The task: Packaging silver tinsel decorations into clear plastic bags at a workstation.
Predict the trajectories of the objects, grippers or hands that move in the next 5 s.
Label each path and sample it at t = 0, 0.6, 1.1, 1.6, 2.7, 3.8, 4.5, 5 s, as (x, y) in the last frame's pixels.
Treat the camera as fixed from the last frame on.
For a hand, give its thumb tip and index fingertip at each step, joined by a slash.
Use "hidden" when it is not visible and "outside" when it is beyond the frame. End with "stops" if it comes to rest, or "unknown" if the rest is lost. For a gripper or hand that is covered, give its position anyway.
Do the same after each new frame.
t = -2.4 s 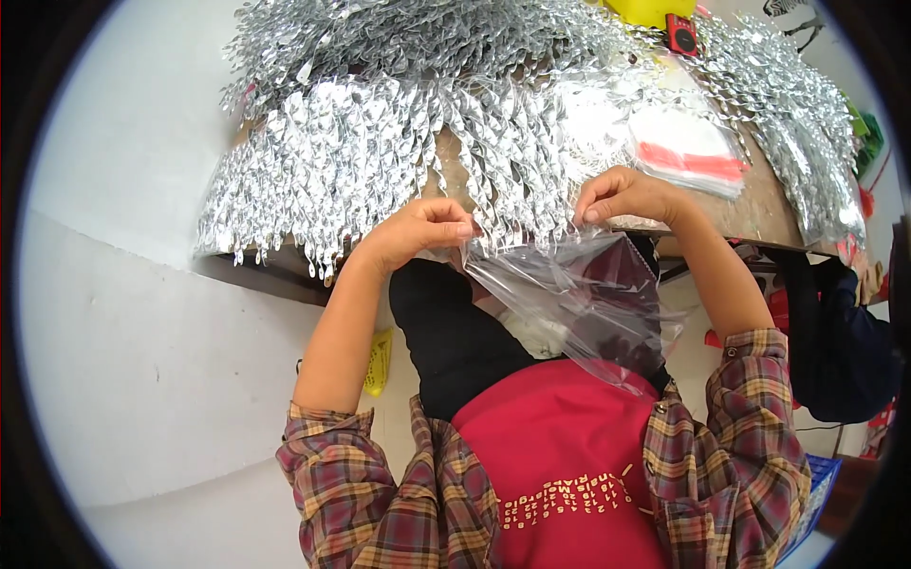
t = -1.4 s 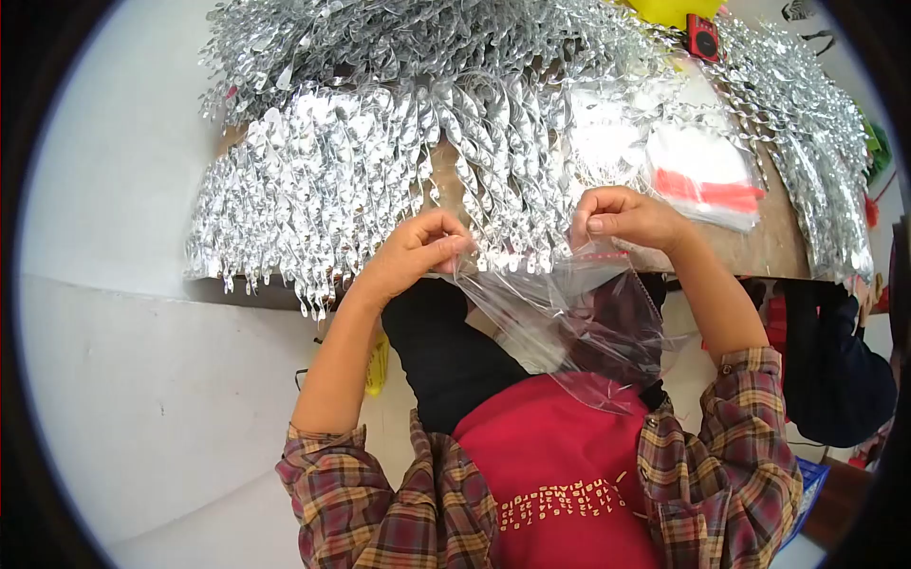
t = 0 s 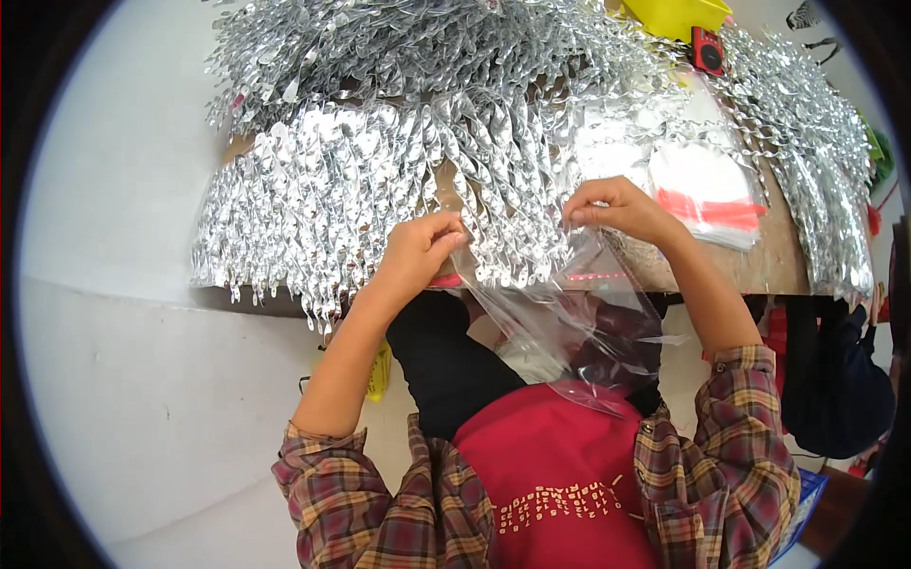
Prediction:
clear plastic bag: (567, 313) (547, 279) (547, 258) (537, 262) (512, 318) (573, 259) (609, 339) (617, 281)
bunch of silver tinsel spirals: (505, 192) (505, 192) (505, 192) (511, 185) (491, 225) (554, 152) (584, 230) (595, 193)
left hand: (459, 240)/(455, 238) (457, 170)/(453, 170) (460, 156)/(446, 133) (489, 147)/(478, 154) (492, 193)/(475, 192) (530, 127)/(529, 112) (562, 234)/(561, 203) (580, 176)/(586, 163)
right hand: (574, 219)/(567, 219) (560, 151)/(554, 150) (563, 132)/(563, 115) (553, 153)/(556, 132) (518, 219)/(531, 190) (574, 156)/(578, 113) (618, 287)/(619, 226) (618, 203)/(619, 162)

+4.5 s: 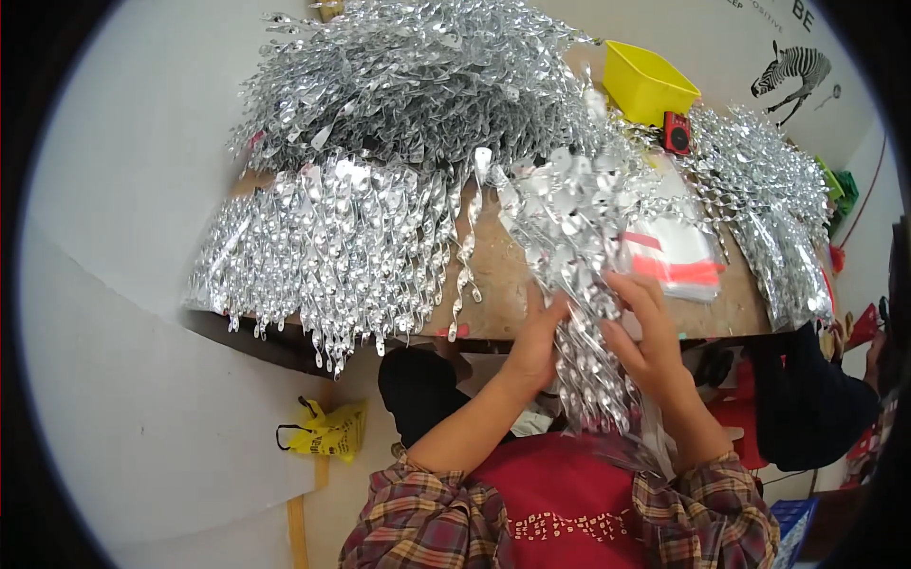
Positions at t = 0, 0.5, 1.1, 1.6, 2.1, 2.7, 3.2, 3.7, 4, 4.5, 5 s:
clear plastic bag: (605, 370) (603, 332) (611, 237) (623, 162) (589, 229) (619, 225) (607, 205) (612, 175) (608, 187) (625, 172) (681, 230)
bunch of silver tinsel spirals: (581, 284) (584, 260) (609, 161) (631, 91) (592, 179) (624, 189) (616, 190) (620, 166) (613, 183) (635, 172) (698, 240)
left hand: (562, 289)/(559, 266) (572, 245)/(575, 237) (600, 165)/(581, 137) (619, 67)/(587, 46) (590, 208)/(544, 144) (573, 147)/(575, 146) (520, 108)/(528, 105) (509, 69)/(517, 60) (525, 95)/(530, 91) (530, 67)/(537, 66) outside
right hand: (612, 324)/(613, 275) (605, 265)/(605, 233) (639, 207)/(646, 159) (655, 123)/(677, 68) (653, 200)/(667, 169) (708, 182)/(697, 174) (710, 149)/(686, 143) (721, 116)/(702, 110) (701, 131)/(685, 129) (724, 123)/(710, 118) (771, 123)/(756, 116)

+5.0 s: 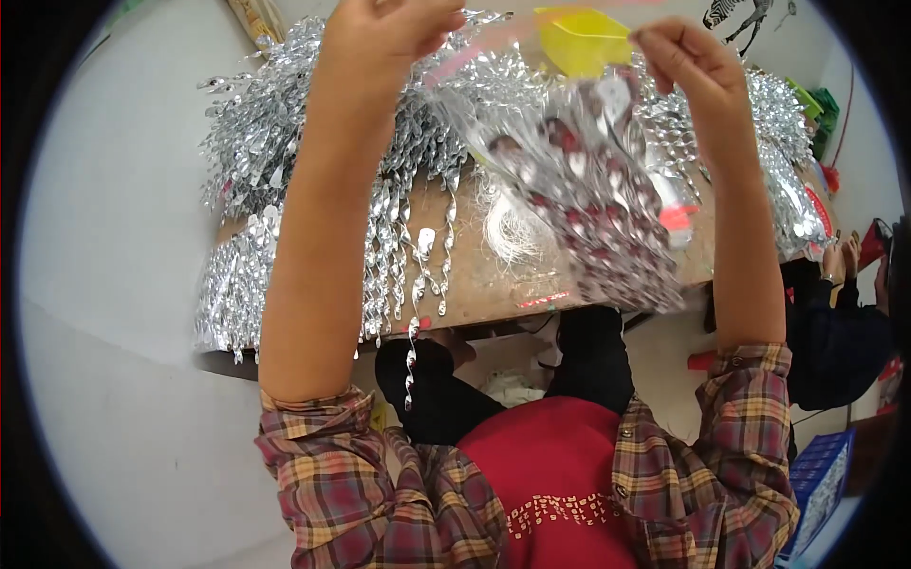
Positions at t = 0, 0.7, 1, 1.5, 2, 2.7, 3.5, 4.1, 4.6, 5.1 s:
clear plastic bag: (584, 185) (664, 179) (659, 189) (654, 184) (599, 168) (579, 174) (517, 236) (526, 256) (536, 261) (533, 260)
bunch of silver tinsel spirals: (591, 192) (665, 193) (657, 203) (653, 195) (590, 173) (574, 181) (508, 214) (518, 245) (531, 254) (528, 253)
single silver tinsel spiral: (416, 316) (385, 322) (392, 290) stops
single silver tinsel spiral: (447, 253) (416, 243) (418, 250) stops
left hand: outside (425, 280)/(425, 253) (410, 259)/(409, 230) (559, 185)/(544, 147) (546, 155)/(551, 140) (478, 126)/(500, 128) (569, 231)/(580, 223) (509, 351)/(508, 341) (530, 364)/(536, 358) (527, 367)/(534, 361)
right hand: (657, 41)/(641, 40) (744, 71)/(724, 59) (737, 72)/(723, 65) (751, 59)/(730, 51) (731, 135)/(720, 131) (698, 106)/(687, 107) (486, 355)/(474, 353) (575, 378)/(564, 359) (591, 333)/(597, 297) (574, 352)/(559, 327)

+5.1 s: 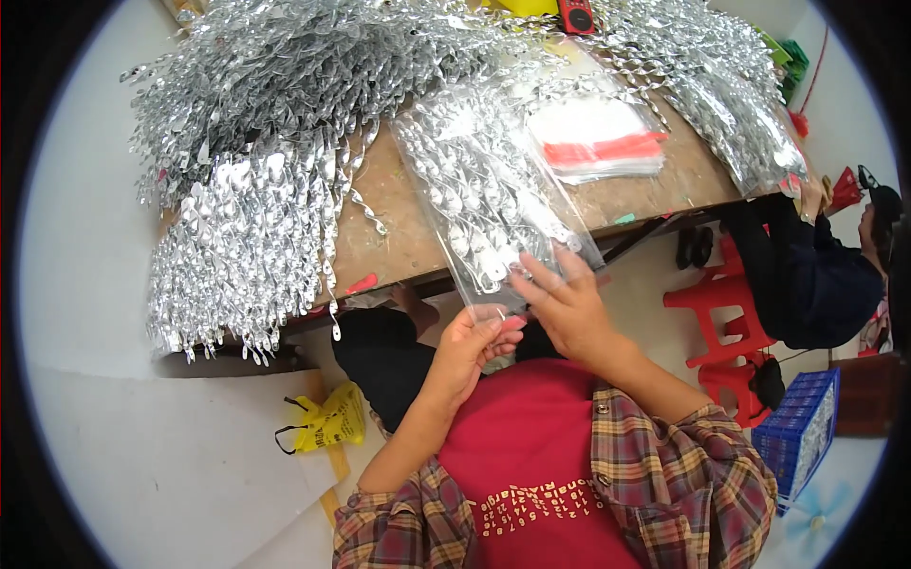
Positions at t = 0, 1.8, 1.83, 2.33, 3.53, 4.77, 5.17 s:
clear plastic bag: (487, 195) (480, 193) (479, 192) (484, 190) (479, 205) (479, 198) (469, 200)
bunch of silver tinsel spirals: (480, 188) (473, 183) (472, 182) (477, 182) (469, 196) (471, 192) (463, 196)
left hand: (494, 320)/(501, 311) (488, 320)/(494, 312) (487, 320)/(492, 312) (458, 292)/(478, 279) (458, 299)/(453, 271) (452, 305)/(421, 265) (433, 306)/(409, 266)
right hand: (546, 297)/(525, 270) (511, 272)/(497, 228) (512, 266)/(496, 223) (539, 297)/(525, 281) (530, 318)/(537, 314) (473, 328)/(476, 322) (615, 284)/(616, 283)

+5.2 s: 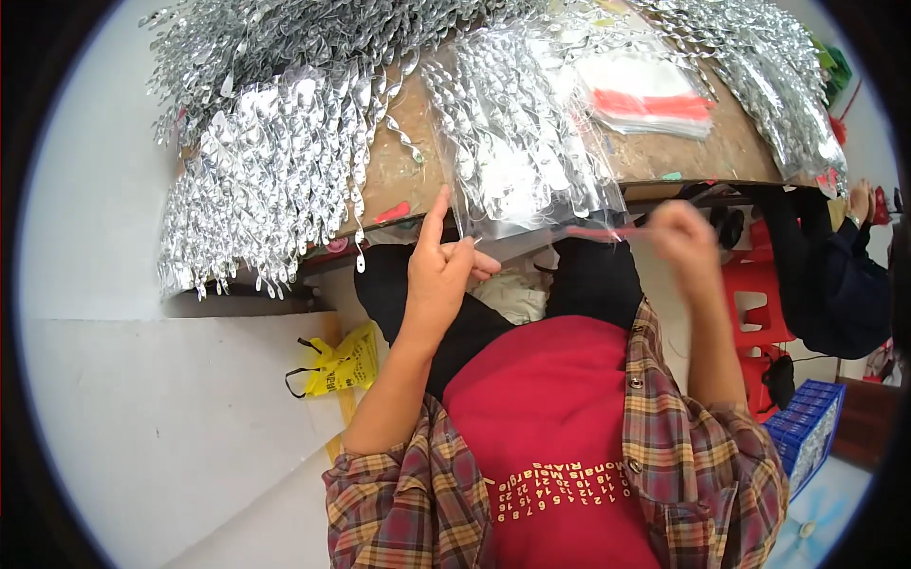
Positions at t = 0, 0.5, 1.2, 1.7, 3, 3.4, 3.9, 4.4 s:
clear plastic bag: (512, 135) (500, 151) (499, 125) (501, 119) (488, 110) (496, 115) (492, 114) (493, 136)
bunch of silver tinsel spirals: (507, 131) (494, 136) (496, 121) (498, 119) (486, 110) (494, 115) (491, 114) (493, 136)
left hand: (466, 242)/(442, 200) (421, 238)/(431, 190) (466, 245)/(481, 220) (452, 202)/(453, 202) (491, 228)/(471, 174) (505, 222)/(486, 163) (487, 219)/(445, 176) (494, 199)/(505, 183)
right hand: (656, 241)/(657, 241) (686, 349)/(694, 347) (591, 233)/(571, 215) (583, 169)/(577, 171) (528, 214)/(537, 153) (537, 215)/(547, 159) (559, 195)/(548, 155) (581, 215)/(569, 185)

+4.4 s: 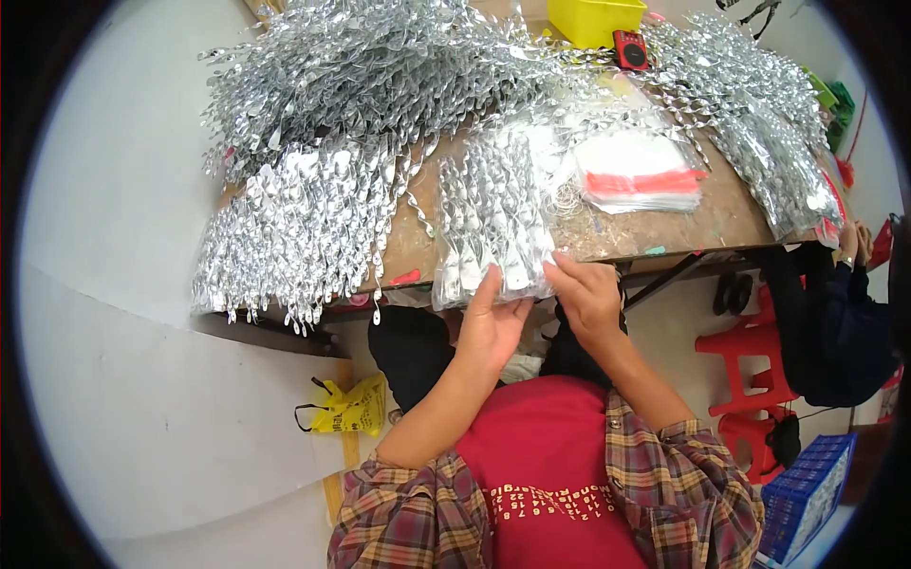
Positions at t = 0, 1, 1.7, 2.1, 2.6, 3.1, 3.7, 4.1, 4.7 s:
clear plastic bag: (494, 220) (178, 250) (196, 279) (191, 268) (198, 262) stops
bunch of silver tinsel spirals: (494, 220) (178, 250) (196, 279) (191, 268) (198, 262) stops
single silver tinsel spiral: (382, 239) (382, 239) (382, 239) (382, 239) (382, 239) (385, 242) (404, 220) (464, 230) (453, 230)
single silver tinsel spiral: (424, 154) (424, 154) (424, 154) (424, 154) (424, 154) (424, 154) (438, 185) (475, 213) (476, 209)
left hand: (494, 274)/(506, 260) (159, 278)/(167, 276) (173, 305)/(184, 296) (219, 279)/(206, 263) (254, 242)/(244, 226) (378, 325)/(368, 319) (401, 295)/(401, 284) (464, 310)/(460, 293) (465, 327)/(468, 318)
right hand: (570, 289)/(558, 263) (591, 304)/(584, 295) (582, 302)/(575, 292) (578, 306)/(572, 297) (520, 268)/(513, 260) (415, 197)/(404, 189) (434, 231)/(433, 220) (478, 262)/(484, 259) (496, 265)/(498, 261)

